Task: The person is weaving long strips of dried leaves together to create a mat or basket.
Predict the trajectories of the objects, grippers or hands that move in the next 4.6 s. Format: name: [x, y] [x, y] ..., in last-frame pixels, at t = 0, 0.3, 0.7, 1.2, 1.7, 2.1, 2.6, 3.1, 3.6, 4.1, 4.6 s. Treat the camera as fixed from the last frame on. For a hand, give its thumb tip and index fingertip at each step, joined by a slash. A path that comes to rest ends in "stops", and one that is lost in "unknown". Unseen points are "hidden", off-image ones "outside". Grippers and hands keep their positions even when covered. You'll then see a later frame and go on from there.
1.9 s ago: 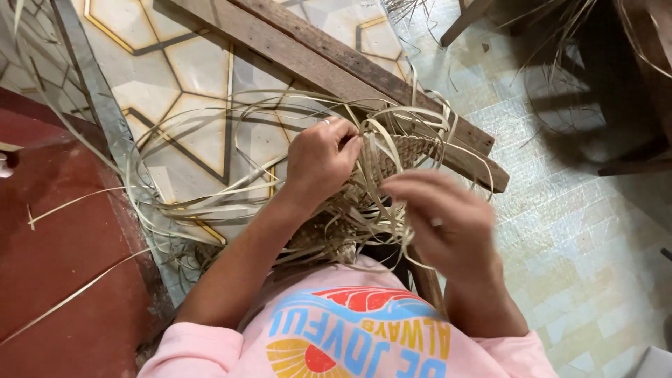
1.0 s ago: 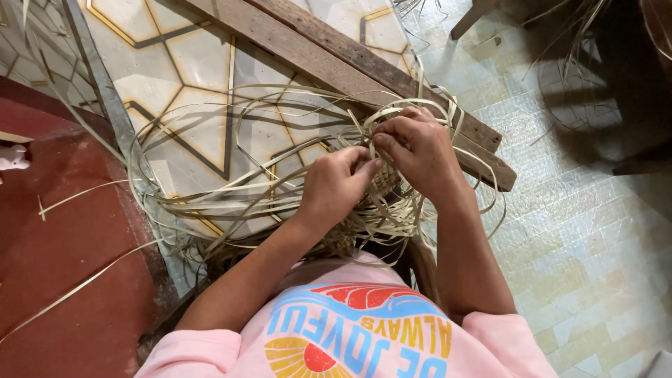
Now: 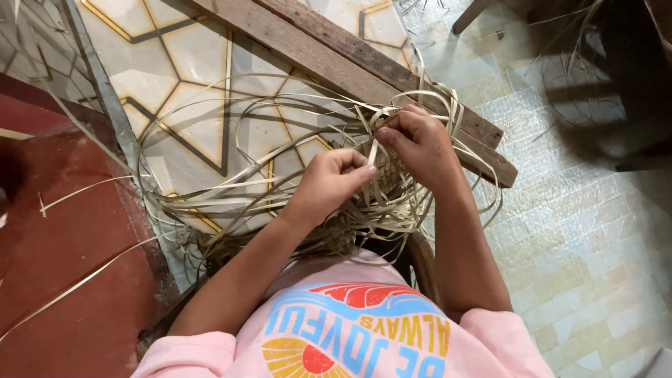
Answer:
left hand: [373, 170]/[371, 172] [336, 153]/[336, 162] [266, 156]/[256, 105] [213, 94]/[214, 90] [246, 54]/[213, 30] [360, 137]/[359, 135] [352, 133]/[350, 138] [353, 149]/[348, 149] [375, 152]/[372, 151] [371, 142]/[371, 149] [364, 153]/[371, 147]
right hand: [377, 132]/[384, 139] [378, 129]/[387, 137] [385, 123]/[394, 132] [401, 159]/[405, 153] [471, 299]/[503, 299] [377, 148]/[377, 136] [372, 142]/[376, 135] [378, 146]/[380, 145] [377, 146]/[377, 144] [411, 161]/[410, 150] [362, 170]/[368, 168]

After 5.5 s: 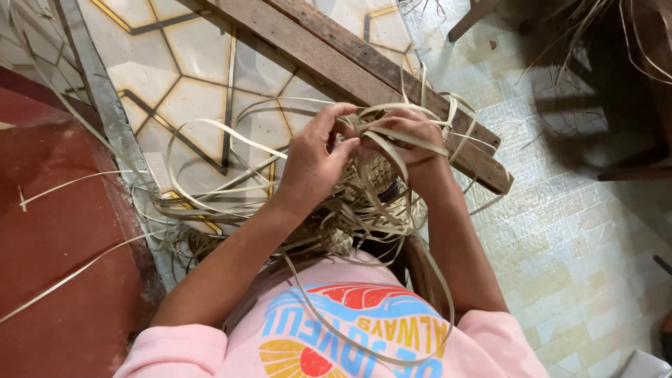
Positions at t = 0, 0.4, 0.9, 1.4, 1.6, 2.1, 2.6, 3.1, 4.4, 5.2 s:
left hand: [362, 142]/[357, 109] [352, 150]/[347, 147] [356, 155]/[348, 157] [356, 147]/[357, 147] [355, 148]/[356, 150] [355, 154]/[363, 150] [355, 148]/[359, 150] [364, 159]/[363, 155] [137, 320]/[149, 280] [22, 145]/[41, 98]
right hand: [355, 141]/[362, 127] [351, 146]/[357, 131] [356, 152]/[363, 144] [362, 138]/[364, 134] [371, 154]/[382, 142] [364, 147]/[365, 139] [375, 142]/[373, 138] [368, 142]/[370, 142] [386, 133]/[387, 134] [371, 138]/[376, 136]

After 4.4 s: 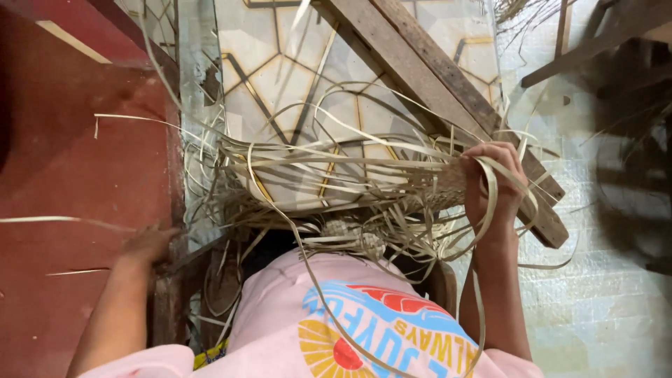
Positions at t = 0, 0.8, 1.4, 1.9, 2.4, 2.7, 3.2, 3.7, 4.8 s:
partly woven dried-leaf piece with long loose strips: [439, 187] [433, 189] [436, 198] [431, 202] [441, 201] [445, 198] [436, 191] [443, 188] [435, 185]
left hand: [165, 263]/[184, 230] [155, 77]/[184, 41] [442, 169]/[441, 169] [446, 167]/[452, 169] [448, 172]/[454, 166] [452, 170]/[460, 161] [439, 160]/[454, 156] [451, 140]/[441, 147] [449, 146]/[437, 159]
right hand: [467, 153]/[467, 154] [447, 155]/[453, 154] [446, 163]/[454, 157] [454, 189]/[454, 194] [465, 160]/[463, 161] [461, 159]/[467, 154] [459, 183]/[456, 184] [510, 242]/[503, 214] [463, 154]/[461, 139]

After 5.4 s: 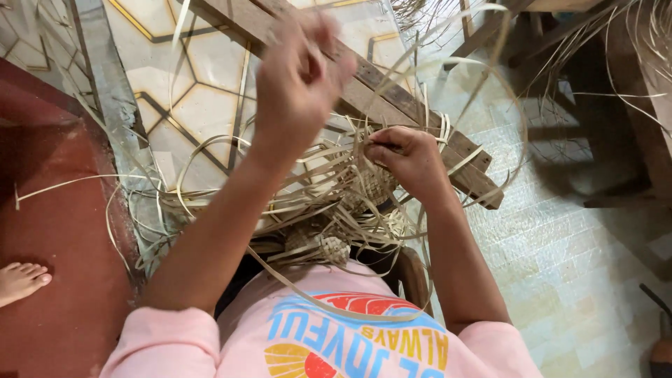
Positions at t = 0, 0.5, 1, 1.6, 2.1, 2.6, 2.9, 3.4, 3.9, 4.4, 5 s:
left hand: [356, 65]/[335, 44] [367, 149]/[372, 142] [373, 152]/[363, 165] [361, 151]/[358, 157] [347, 162]/[346, 153] [358, 166]/[349, 166] [352, 161]/[338, 163] [378, 166]/[374, 173] [374, 167]/[374, 169] [358, 150]/[355, 148] [370, 160]/[372, 168]
right hand: [364, 153]/[366, 144] [380, 155]/[384, 153] [385, 219]/[377, 207] [362, 151]/[369, 143] [364, 158]/[370, 151] [366, 164]/[370, 166] [367, 155]/[375, 154] [372, 161]/[375, 154] [374, 161]/[376, 158] [372, 165]/[373, 159] [379, 159]/[384, 155]

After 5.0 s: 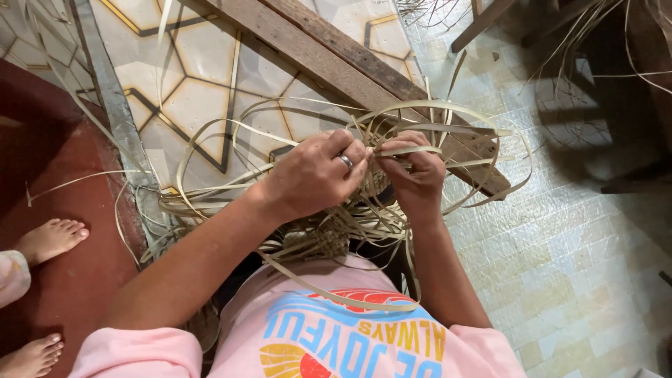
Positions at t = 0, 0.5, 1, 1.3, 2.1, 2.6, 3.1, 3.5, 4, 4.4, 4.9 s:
left hand: [360, 156]/[362, 164] [332, 147]/[325, 122] [353, 156]/[347, 167] [353, 152]/[351, 158] [360, 160]/[354, 167] [352, 160]/[348, 124] [371, 150]/[364, 157] [367, 149]/[365, 154] [363, 157]/[370, 129] [358, 158]/[368, 152] [371, 155]/[374, 154]
right hand: [373, 153]/[378, 149] [377, 157]/[389, 135] [390, 177]/[381, 162] [364, 164]/[366, 155] [376, 157]/[377, 157] [379, 147]/[381, 149] [377, 154]/[377, 154] [379, 155]/[373, 156] [372, 145]/[365, 145] [370, 146]/[370, 148] [383, 145]/[376, 146]

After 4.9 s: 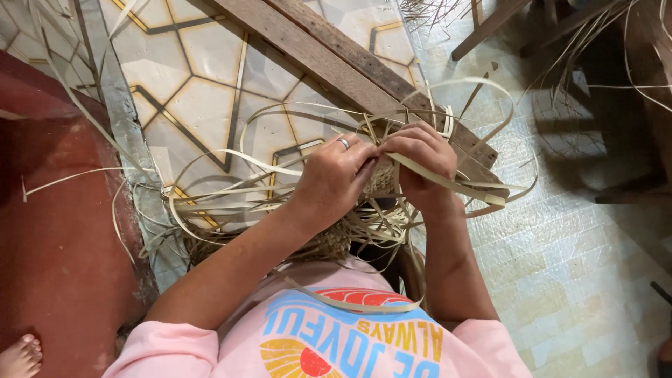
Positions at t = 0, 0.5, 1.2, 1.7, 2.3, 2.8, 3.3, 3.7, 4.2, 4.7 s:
partly woven dried-leaf piece with long loose strips: [378, 181] [381, 179] [380, 180] [381, 175] [386, 177] [384, 174] [387, 171] [389, 173] [383, 172] [383, 171]
left hand: [374, 157]/[378, 156] [373, 156]/[376, 151] [373, 149]/[369, 151] [378, 149]/[369, 154] [385, 151]/[370, 156] [384, 151]/[372, 155] [378, 152]/[377, 150] [388, 143]/[379, 145] [385, 139]/[370, 146] [382, 145]/[375, 142]
right hand: [387, 148]/[380, 149] [382, 137]/[371, 141] [377, 132]/[366, 136] [370, 129]/[371, 126] [378, 126]/[371, 133] [375, 126]/[371, 135] [400, 128]/[402, 121] [382, 117]/[383, 116] [374, 101]/[373, 106] [375, 118]/[372, 95]

